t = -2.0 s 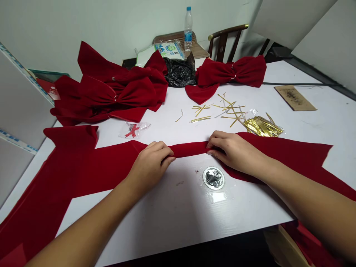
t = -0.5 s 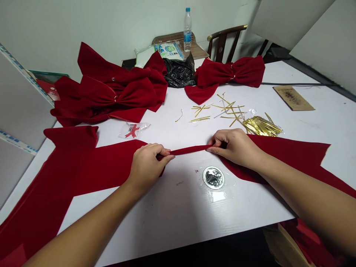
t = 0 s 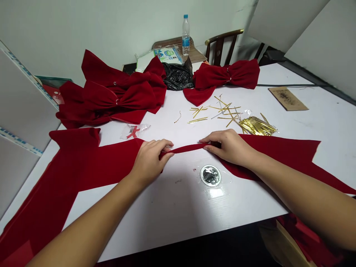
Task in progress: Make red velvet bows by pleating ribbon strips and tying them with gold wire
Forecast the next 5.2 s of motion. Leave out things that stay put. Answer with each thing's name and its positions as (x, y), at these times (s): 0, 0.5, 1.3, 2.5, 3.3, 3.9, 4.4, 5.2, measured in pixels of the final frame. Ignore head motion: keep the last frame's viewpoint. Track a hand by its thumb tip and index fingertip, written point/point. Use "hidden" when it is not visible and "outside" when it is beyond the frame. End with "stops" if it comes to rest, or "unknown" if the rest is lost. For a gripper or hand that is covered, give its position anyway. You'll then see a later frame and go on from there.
red velvet ribbon strip with notched ends: (188, 148) (196, 148) (194, 149) (193, 150) (196, 149) (199, 145) (198, 145) (204, 129)
gold wire twist tie: (197, 120) (197, 120) (197, 120) (197, 120) (197, 120) (197, 120) (195, 119) (170, 78)
left hand: (171, 153)/(172, 150) (191, 152)/(189, 146) (192, 151)/(191, 152) (189, 150)/(188, 154) (196, 149)/(192, 151) (188, 125)/(187, 123) (183, 125)/(186, 124) (171, 105)/(163, 110)
right hand: (206, 146)/(200, 144) (206, 147)/(202, 147) (197, 150)/(199, 153) (197, 149)/(195, 150) (200, 146)/(202, 149) (206, 143)/(205, 148) (204, 144)/(205, 148) (213, 124)/(208, 128)

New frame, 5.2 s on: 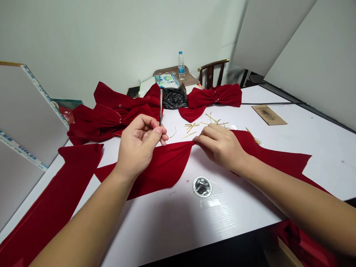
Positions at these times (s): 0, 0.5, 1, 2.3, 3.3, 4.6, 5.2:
red velvet ribbon strip with notched ends: (194, 143) (196, 143) (196, 148) (187, 157) (188, 156) (192, 150) (224, 123)
red velvet bow loop: (120, 120) (120, 120) (121, 117) (184, 151) (186, 152) (190, 146) (226, 115)
gold wire twist tie: (161, 108) (176, 145) (176, 141) (176, 141) (176, 141) hidden hidden
left hand: (163, 126)/(157, 129) (168, 146)/(167, 147) (124, 124)/(123, 116) (182, 155)/(187, 148) (183, 154)/(188, 152) (175, 139)/(176, 140) (163, 131)/(170, 139)
right hand: (200, 138)/(198, 142) (202, 139)/(197, 141) (200, 145)/(197, 148) (190, 155)/(189, 156) (191, 153)/(190, 155) (196, 143)/(192, 141) (227, 120)/(225, 115)

